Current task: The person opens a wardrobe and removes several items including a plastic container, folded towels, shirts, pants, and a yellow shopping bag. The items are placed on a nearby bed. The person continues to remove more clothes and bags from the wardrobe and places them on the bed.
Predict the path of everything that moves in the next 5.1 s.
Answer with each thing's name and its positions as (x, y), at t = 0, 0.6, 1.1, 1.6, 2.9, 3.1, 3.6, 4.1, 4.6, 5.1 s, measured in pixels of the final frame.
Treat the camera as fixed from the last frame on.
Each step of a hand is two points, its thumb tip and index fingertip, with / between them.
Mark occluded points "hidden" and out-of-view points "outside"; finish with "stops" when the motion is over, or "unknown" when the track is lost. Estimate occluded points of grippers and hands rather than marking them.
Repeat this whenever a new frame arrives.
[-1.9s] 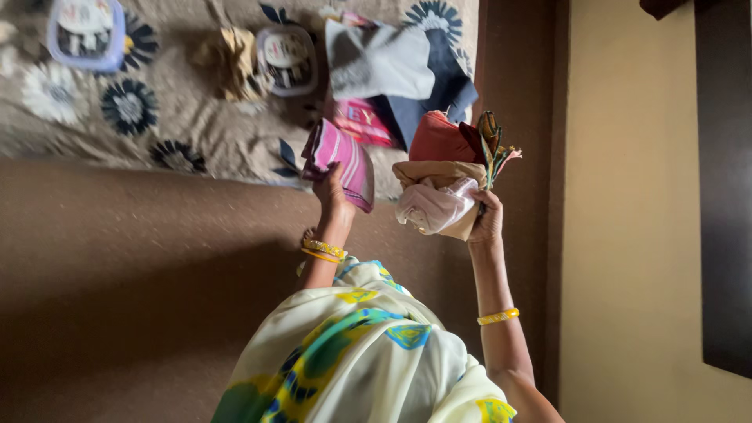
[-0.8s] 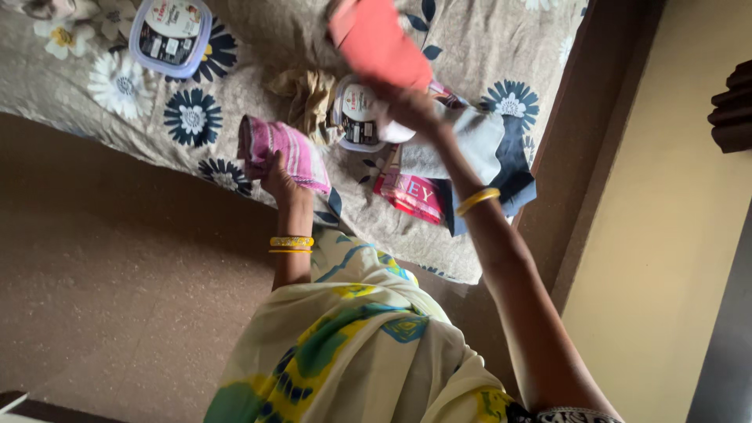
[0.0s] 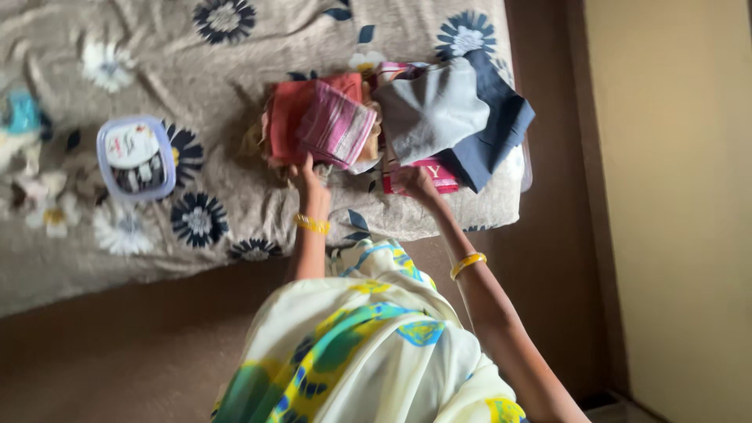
crumpled beige rag: (259, 139) (259, 139) (294, 171) (236, 164) outside outside outside outside outside outside
left hand: (310, 154)/(299, 152) (363, 177)/(361, 171) (318, 178)/(298, 185) (223, 169)/(213, 170) outside outside outside outside outside outside
right hand: (398, 179)/(392, 174) (419, 189)/(415, 183) (399, 200)/(395, 196) (351, 178)/(347, 178) outside outside outside outside outside outside

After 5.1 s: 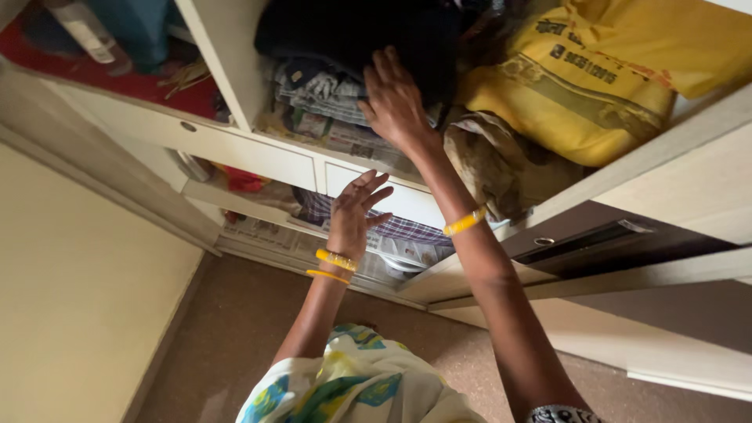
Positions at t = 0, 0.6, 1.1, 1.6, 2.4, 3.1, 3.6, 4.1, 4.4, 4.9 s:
dark navy folded trousers: (353, 35) (355, 28) (368, 23) (367, 54) (344, 105) (201, 226) (223, 327) (267, 419) outside outside
left hand: (361, 185)/(374, 175) (349, 134)/(346, 119) (345, 139)/(344, 122) (373, 133)/(316, 95) (315, 185)/(333, 160) (229, 287)/(208, 281) (233, 365)/(217, 360) outside outside outside
right hand: (363, 102)/(373, 69) (350, 70)/(359, 63) (384, 43)/(384, 36) (432, 64)/(421, 33) (323, 185)/(313, 152) (351, 129)/(338, 115) (286, 292)/(289, 284) outside/(276, 422) outside outside

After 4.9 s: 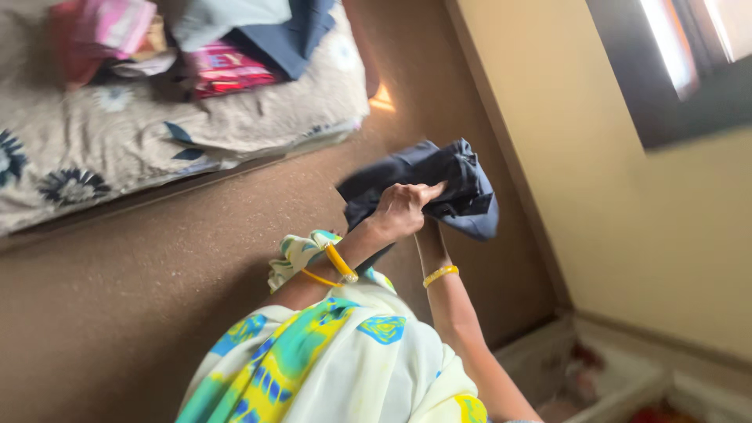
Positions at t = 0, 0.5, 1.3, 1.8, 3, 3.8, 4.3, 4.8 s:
dark navy folded trousers: (429, 188) (334, 118) (41, 29) outside hidden hidden hidden hidden
left hand: (420, 206)/(445, 180) (295, 113)/(293, 90) outside (139, 83)/(124, 69) (348, 183)/(361, 168) (535, 404)/(553, 400) outside outside
right hand: (416, 196)/(409, 187) (355, 130)/(335, 141) (168, 80)/(169, 91) (154, 81)/(157, 88) (366, 190)/(367, 185) (544, 412)/(541, 399) outside outside

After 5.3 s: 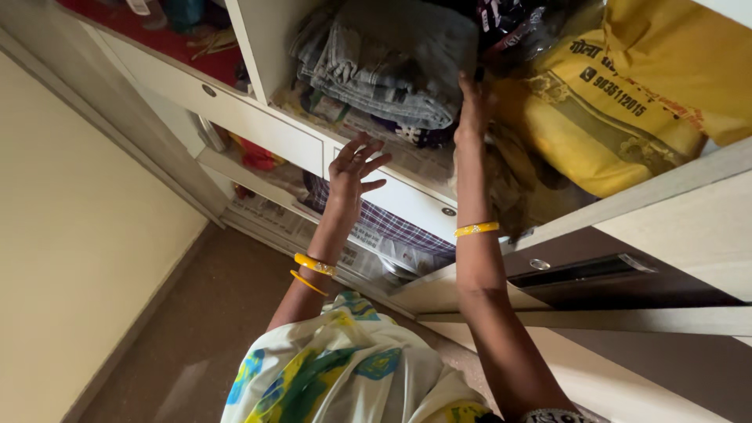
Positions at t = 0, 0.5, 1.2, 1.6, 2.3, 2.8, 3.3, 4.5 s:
grey folded jeans: (388, 61) (386, 52) (376, 53) (354, 145) (284, 266) (277, 251) (292, 246) outside
bundle of navy knitwear and blue cloth: (417, 133) (417, 133) (417, 133) (417, 133) (417, 133) (417, 133) (407, 73) outside
left hand: (362, 150)/(366, 134) (379, 138)/(383, 122) (372, 116)/(385, 105) (274, 183)/(303, 156) (239, 317)/(234, 305) (236, 319)/(231, 303) (268, 284)/(256, 274) outside
right hand: (462, 80)/(467, 82) (440, 50)/(442, 47) (443, 30)/(453, 12) (445, 130)/(456, 112) (327, 263)/(323, 256) (343, 173)/(344, 153) (374, 96)/(373, 57) outside

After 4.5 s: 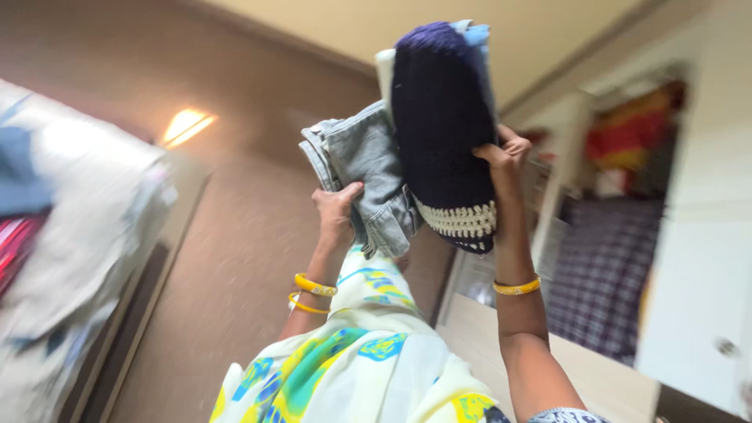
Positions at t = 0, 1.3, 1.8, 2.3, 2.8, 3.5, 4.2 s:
grey folded jeans: (358, 176) outside outside outside stops
bundle of navy knitwear and blue cloth: (444, 135) outside outside outside outside outside outside
left hand: (361, 182)/(355, 173) outside outside outside outside outside outside
right hand: (480, 149)/(476, 128) outside outside outside outside outside (59, 173)/(70, 171)

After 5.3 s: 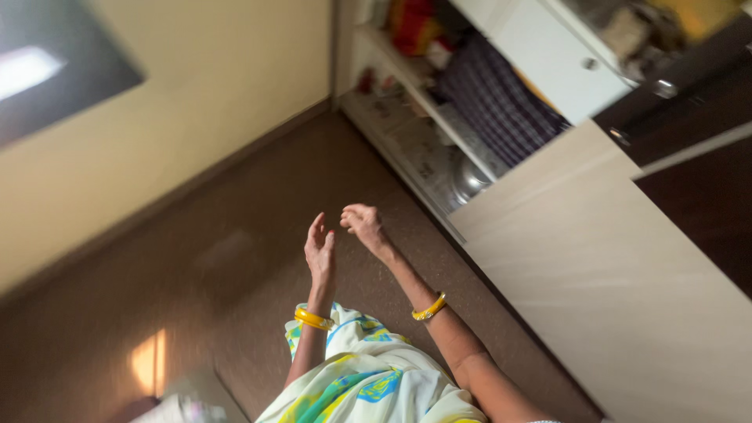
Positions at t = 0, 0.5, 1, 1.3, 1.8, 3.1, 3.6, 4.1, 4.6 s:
crumpled beige rag: (635, 38) (635, 38) (635, 38) (648, 20) outside outside stops
yellow shopping bag with red lettering: hidden hidden hidden hidden hidden outside outside outside (697, 28)
left hand: (332, 232)/(321, 213) (407, 169)/(408, 150) (512, 118)/(518, 100) (524, 95)/(531, 82) (529, 38)/(527, 21) outside (571, 1)/outside (568, 5)/outside outside
right hand: (348, 214)/(343, 209) (422, 151)/(418, 149) (572, 72)/(577, 63) (618, 32)/(655, 20) (559, 16)/(568, 8) outside outside outside (567, 51)/(573, 45)

